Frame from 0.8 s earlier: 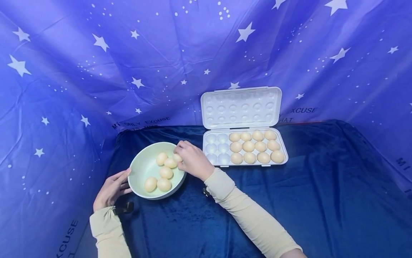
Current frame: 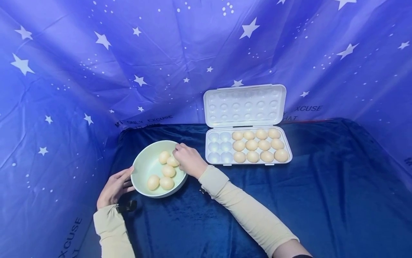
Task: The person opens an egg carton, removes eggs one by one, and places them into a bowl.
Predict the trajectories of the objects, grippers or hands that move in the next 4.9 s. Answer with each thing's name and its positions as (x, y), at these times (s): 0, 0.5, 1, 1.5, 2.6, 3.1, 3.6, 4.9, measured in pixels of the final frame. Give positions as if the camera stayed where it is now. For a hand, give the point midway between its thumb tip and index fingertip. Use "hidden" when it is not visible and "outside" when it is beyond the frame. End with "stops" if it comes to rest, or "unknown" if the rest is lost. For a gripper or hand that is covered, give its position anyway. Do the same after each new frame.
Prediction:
light brown egg: (239, 157) (239, 157) (239, 157) (239, 157) hidden (239, 157) (236, 151) (184, 163)
right hand: (182, 161) (182, 160) (182, 159) (194, 155) (237, 154) (244, 159) (239, 151) (187, 164)

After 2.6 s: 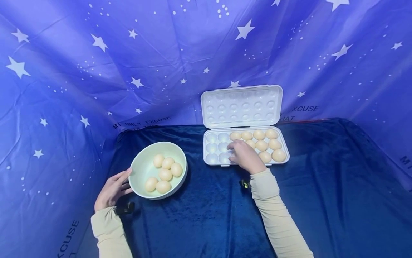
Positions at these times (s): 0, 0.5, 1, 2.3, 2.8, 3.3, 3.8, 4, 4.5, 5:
light brown egg: hidden (236, 157) (233, 151) (183, 164) (175, 172) (172, 176) (174, 179) stops
right hand: (234, 154) (242, 160) (236, 152) (184, 164) (178, 174) (177, 179) (178, 178) (176, 175) (180, 170) (200, 156)

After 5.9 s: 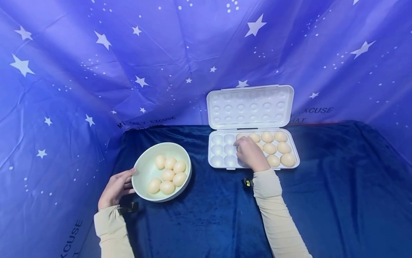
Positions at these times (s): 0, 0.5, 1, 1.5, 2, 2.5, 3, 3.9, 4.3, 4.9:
light brown egg: (241, 148) (242, 149) (242, 145) (239, 145) (222, 146) (199, 148) (184, 160) (178, 166) (178, 168) (181, 169)
right hand: (242, 148) (246, 149) (246, 145) (242, 145) (225, 146) (201, 149) (186, 162) (186, 172) (184, 173) (190, 159)

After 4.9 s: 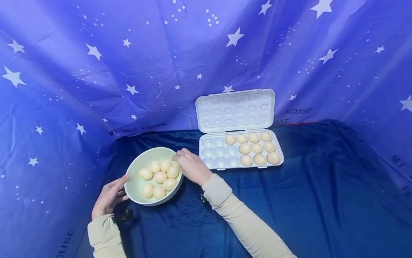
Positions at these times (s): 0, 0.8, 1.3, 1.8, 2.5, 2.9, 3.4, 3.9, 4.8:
light brown egg: (230, 140) (230, 140) (230, 140) (230, 140) (230, 138) (230, 137) (227, 137) (212, 140) (178, 154)
right hand: (181, 161) (214, 148) (227, 142) (232, 143) (233, 142) (233, 140) (230, 136) (215, 139) (180, 156)

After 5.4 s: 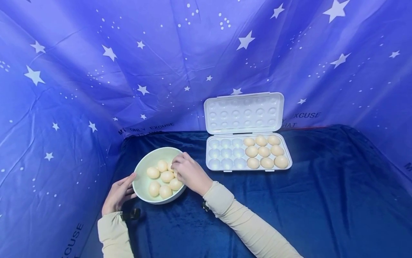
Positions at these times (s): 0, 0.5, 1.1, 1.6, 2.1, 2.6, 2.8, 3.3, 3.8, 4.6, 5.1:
light brown egg: (175, 168) (175, 173) (177, 177) (180, 180) stops
light brown egg: (253, 163) (253, 163) (253, 163) (253, 163) (253, 163) (253, 163) (253, 163) (253, 163) (252, 161) (249, 155) (221, 157)
right hand: (181, 171) (182, 179) (183, 178) (186, 180) (205, 171) (230, 161) (238, 160) (253, 162) (258, 165) (251, 155) (223, 159)

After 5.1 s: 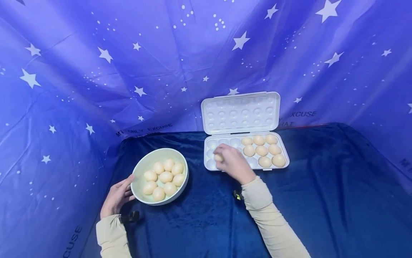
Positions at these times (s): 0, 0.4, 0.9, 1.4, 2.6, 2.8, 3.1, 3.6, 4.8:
light brown egg: (219, 157) (195, 163) (184, 170) (177, 177) (171, 180) stops
right hand: (221, 159) (197, 165) (185, 170) (179, 178) (187, 173) (195, 169) (212, 159) (237, 149) (250, 148)

